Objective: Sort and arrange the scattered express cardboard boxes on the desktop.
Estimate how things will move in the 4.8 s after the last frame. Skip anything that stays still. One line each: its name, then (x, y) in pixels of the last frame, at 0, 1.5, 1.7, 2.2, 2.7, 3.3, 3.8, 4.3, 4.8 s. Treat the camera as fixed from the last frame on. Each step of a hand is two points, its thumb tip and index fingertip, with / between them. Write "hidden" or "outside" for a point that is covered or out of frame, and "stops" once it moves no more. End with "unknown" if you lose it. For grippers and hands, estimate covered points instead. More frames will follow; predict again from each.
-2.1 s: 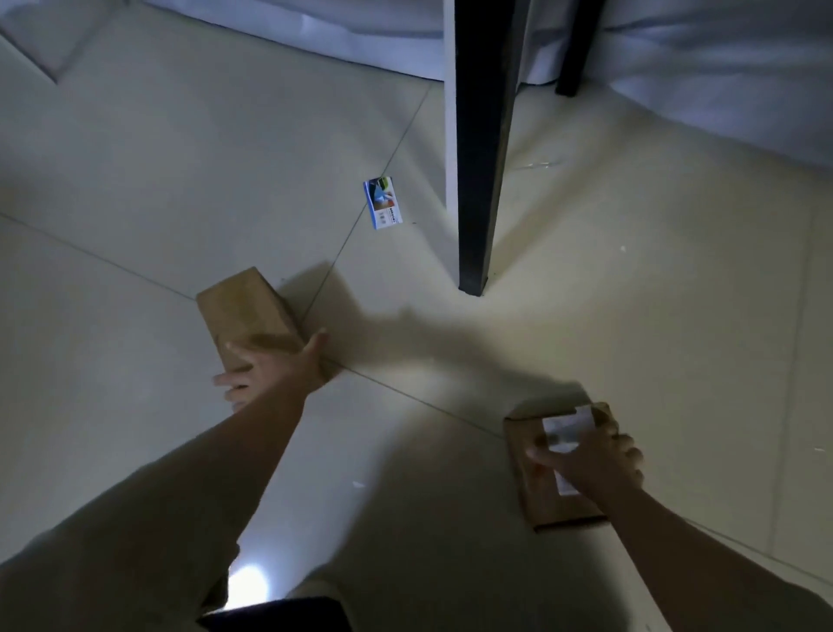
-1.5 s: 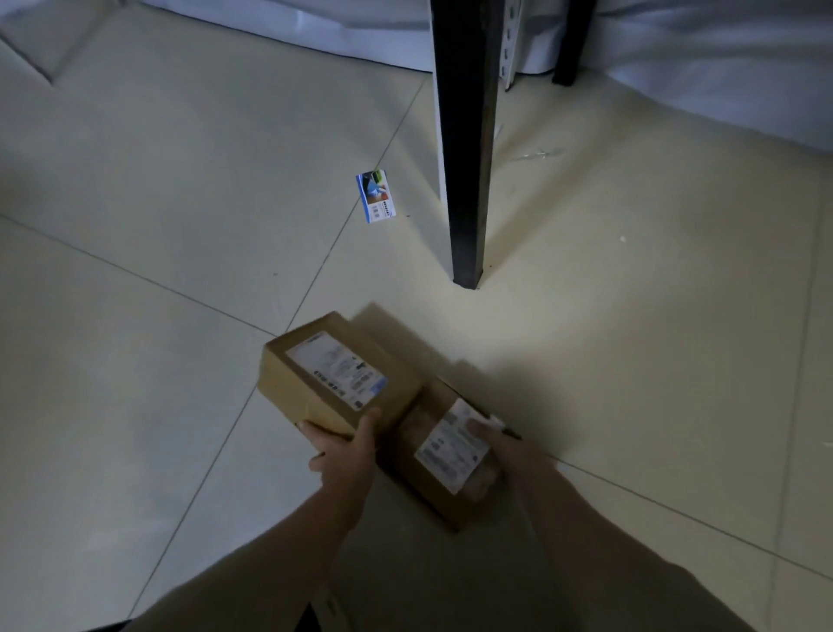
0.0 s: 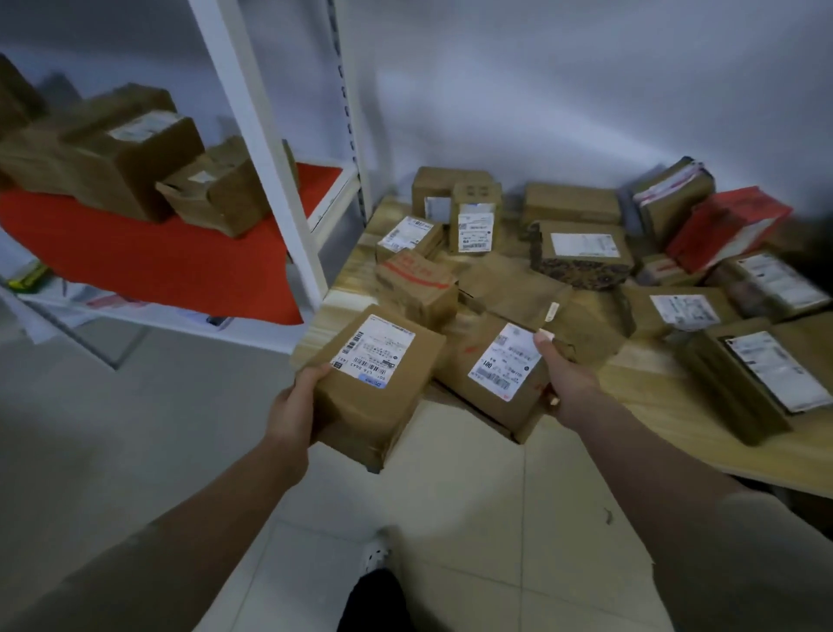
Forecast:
large cardboard box with blue-marked label: (371, 381) (372, 328) (374, 329) (372, 325) (371, 334) (371, 334) (370, 334) (367, 351) (367, 351)
small red-taped box labelled 003: (416, 287) (416, 287) (416, 276) (430, 223) (410, 244) (426, 241) (427, 251) (378, 255) (373, 252)
left hand: (328, 364)/(326, 377) (363, 312)/(326, 273) (372, 323)/(359, 281) (377, 297)/(361, 291) (400, 221)/(402, 257) (411, 213)/(394, 217) (354, 325)/(336, 314) (367, 275)/(342, 249) (440, 246)/(402, 215)
right hand: (527, 327)/(535, 362) (423, 300)/(454, 266) (430, 307)/(442, 251) (442, 262)/(470, 204) (445, 272)/(434, 225) (453, 229)/(443, 247) (447, 233)/(448, 264) (406, 262)/(415, 273) (449, 254)/(447, 259)

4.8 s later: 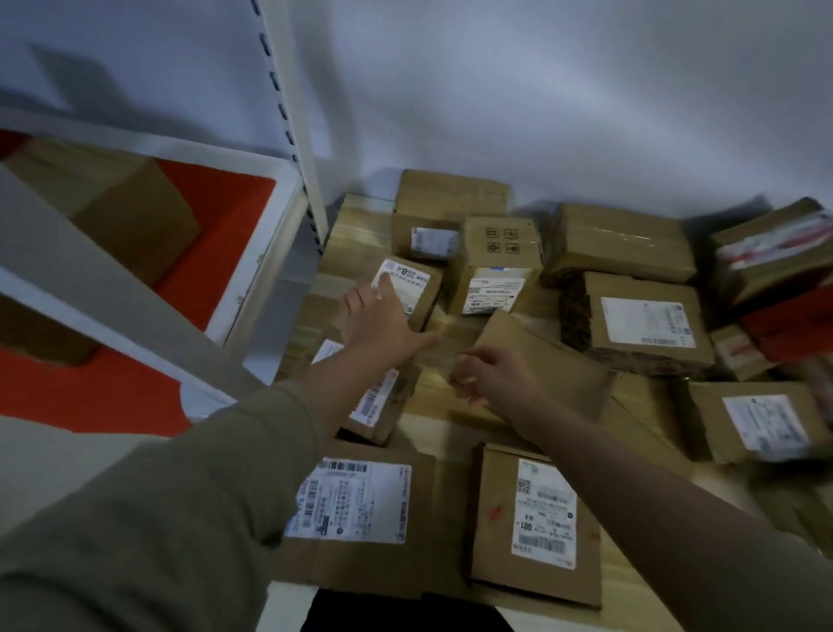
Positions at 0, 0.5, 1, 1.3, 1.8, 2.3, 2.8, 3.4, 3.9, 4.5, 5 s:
small cardboard box with orange-marked label: (404, 292) (388, 317) (386, 336) stops
small cardboard box with handling symbols: (495, 266) (495, 266) (495, 266) (479, 267) (414, 259) (398, 263) stops
tall cardboard box with pale label: (445, 211) (445, 211) (445, 211) (445, 211) (445, 211) (445, 211) (443, 200) (410, 198) stops
flat cardboard box with yellow-marked label: (547, 369) (547, 369) (547, 369) (547, 369) (547, 369) (547, 369) (547, 369) (547, 369) (524, 378) (545, 374) (508, 337)
left hand: (444, 336)/(381, 270) (382, 349)/(395, 278) (391, 335)/(381, 281) (378, 349)/(359, 298) (385, 296)/(339, 261) (375, 253)/(328, 241) (421, 216)/(406, 203) (394, 219)/(382, 186) (491, 356)/(480, 312) (527, 329)/(482, 346) (506, 365)/(493, 341)
right hand: (462, 363)/(456, 361) (476, 356)/(469, 355) (496, 289)/(517, 208) (484, 289)/(491, 210) (433, 263)/(454, 260) (465, 258)/(472, 257) (467, 236)/(477, 224) (461, 225)/(470, 215) (564, 332)/(568, 317) (586, 396)/(599, 380) (606, 376)/(594, 359)

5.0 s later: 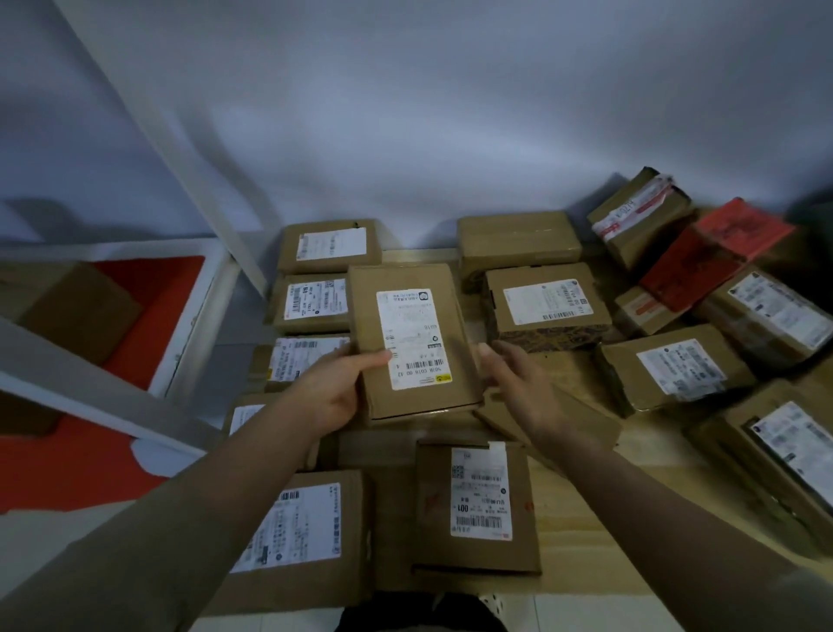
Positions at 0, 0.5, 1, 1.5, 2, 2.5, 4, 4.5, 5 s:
large cardboard box with blue-marked label: (293, 541) (293, 541) (293, 541) (293, 541) (290, 531) (283, 511) (257, 523) stops
flat cardboard box labelled 001: (476, 506) (476, 506) (478, 502) (469, 502) (456, 496) (426, 481) (402, 481) stops
flat cardboard box with yellow-marked label: (411, 339) (407, 361) stops
slim cardboard box with blue-marked label: (579, 420) (579, 420) (533, 412) (548, 418) (548, 418) (548, 418) (541, 443) (502, 474) (497, 483)
left hand: (394, 359)/(390, 344) (391, 397)/(376, 361) (502, 556)/(508, 440) (474, 563)/(478, 458) (297, 544)/(185, 563) (286, 524)/(201, 520) (519, 488)/(510, 473) (487, 495)/(484, 483) (501, 421)/(486, 399)
right hand: (476, 349)/(484, 341) (445, 361)/(461, 369) (544, 430)/(585, 387) (517, 438)/(540, 410) (477, 468)/(509, 432) (448, 490)/(471, 446) (596, 466)/(567, 453) (555, 496)/(545, 484) (576, 393)/(581, 369)

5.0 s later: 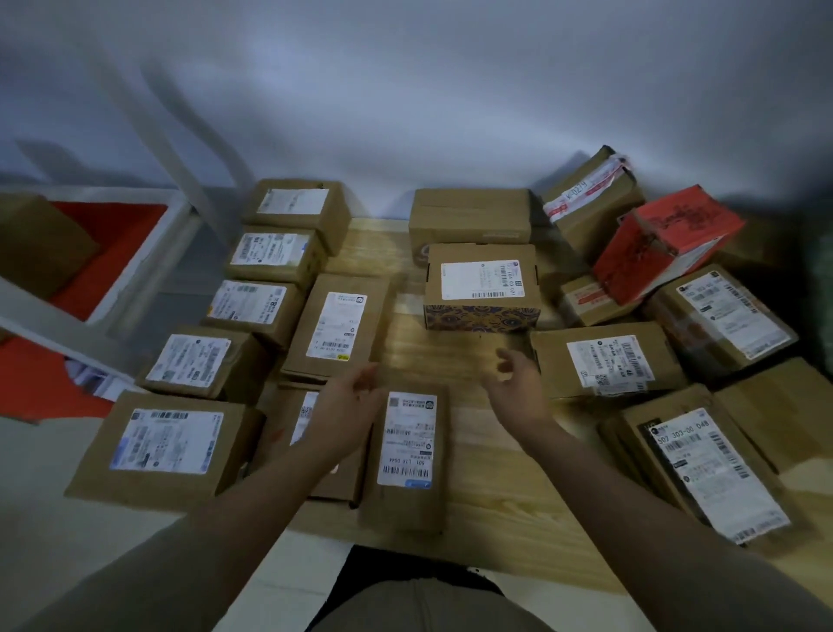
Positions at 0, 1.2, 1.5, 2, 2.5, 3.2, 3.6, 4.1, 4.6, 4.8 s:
cardboard box with patterned sides: (482, 287) (423, 304) stops
long cardboard box with round logo: (471, 219) (471, 219) (471, 219) (456, 232) (444, 214) (410, 218) (382, 214) stops
cardboard box with white and red tape: (592, 201) (592, 201) (592, 201) (592, 201) (592, 201) (592, 201) (592, 201) (595, 201) (583, 215) (539, 219)
left hand: (385, 387)/(382, 365) (393, 319)/(373, 296) (391, 255)/(370, 246) (405, 180)/(398, 214) (388, 199)/(376, 180) (362, 234)/(355, 205) (395, 229)/(390, 213) (480, 253)/(473, 258) (581, 193)/(577, 230) (559, 213)/(502, 218)
right hand: (480, 372)/(497, 350) (445, 326)/(462, 298) (489, 259)/(514, 247) (502, 197)/(521, 231) (498, 201)/(504, 190) (439, 224)/(440, 206) (486, 231)/(499, 190) (577, 216)/(570, 176) (604, 273)/(609, 204) (613, 263)/(642, 188)

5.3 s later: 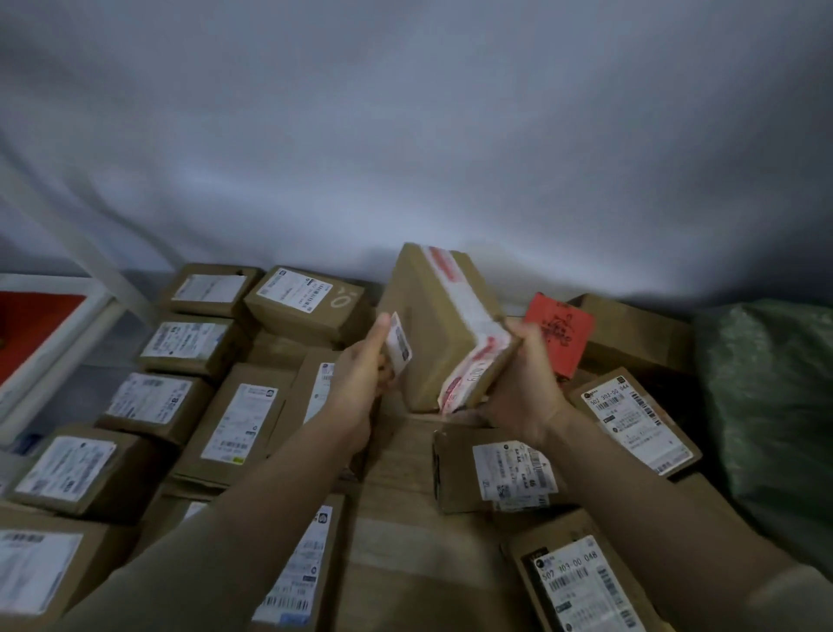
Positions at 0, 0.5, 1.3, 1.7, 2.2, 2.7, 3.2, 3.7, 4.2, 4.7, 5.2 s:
cardboard box with white and red tape: (442, 326) (406, 344) (399, 332) (422, 312) (402, 314) (394, 314) (406, 306) stops
red box: (556, 334) (556, 334) (556, 334) (556, 334) (556, 334) (556, 334) (537, 331) (481, 360) (485, 366) (518, 320) (517, 325)
left hand: (393, 314)/(406, 337) (401, 341)/(387, 340) (379, 375)/(316, 281) (358, 394)/(342, 343) (356, 417)/(351, 365) (375, 406)/(368, 336) (422, 330)/(444, 300) (460, 369)/(445, 323) (403, 362)/(394, 343) (424, 412)/(421, 388) (453, 441)/(446, 399)
right hand: (493, 324)/(451, 337) (466, 337)/(425, 357) (441, 334)/(443, 336) (454, 328)/(464, 338) (449, 325)/(474, 301) (466, 330)/(478, 289) (516, 343)/(560, 288) (513, 306)/(509, 355) (505, 349)/(509, 369) (534, 330)/(541, 326) (521, 409)/(492, 357)

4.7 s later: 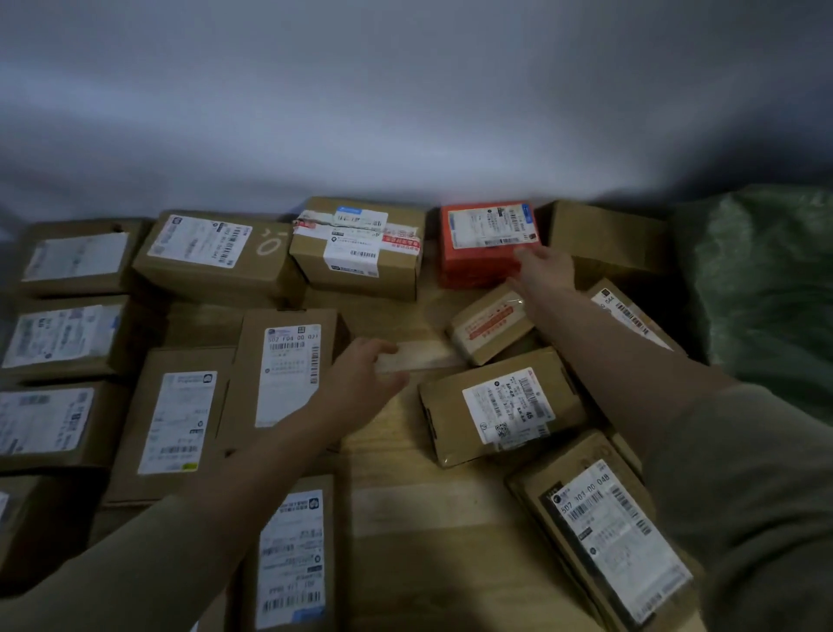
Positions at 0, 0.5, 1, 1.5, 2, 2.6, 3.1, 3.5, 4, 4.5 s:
tiny box with blue handwriting: (492, 324) (476, 336) (446, 323) (396, 333) stops
flat cardboard box with wrinkled label: (501, 408) (501, 408) (501, 408) (501, 408) (492, 406) (418, 403) stops
cardboard box with black-bordered label: (609, 534) (609, 534) (609, 534) (609, 534) (609, 534) (609, 534) (592, 517) (585, 510) (419, 565) (406, 566)
plain taped cardboard box: (687, 430) (687, 430) (687, 430) (687, 430) (687, 430) (687, 430) (687, 430) (687, 430) (687, 430) (668, 443)
left hand: (408, 370)/(398, 340) (443, 391)/(426, 346) (428, 340)/(436, 343) (371, 363)/(371, 370) (425, 421)/(413, 420) (392, 422)/(352, 375) (471, 499)/(455, 452) (502, 523)/(476, 480) outside/(448, 532) (485, 608)/(456, 530)
right hand: (514, 251)/(518, 245) (504, 339)/(466, 288) (462, 339)/(438, 316) (443, 323)/(449, 323) (524, 402)/(567, 366) (500, 398)/(486, 385) (583, 509)/(618, 465) (584, 613)/(653, 510) outside/(514, 570) (692, 489)/(751, 450)

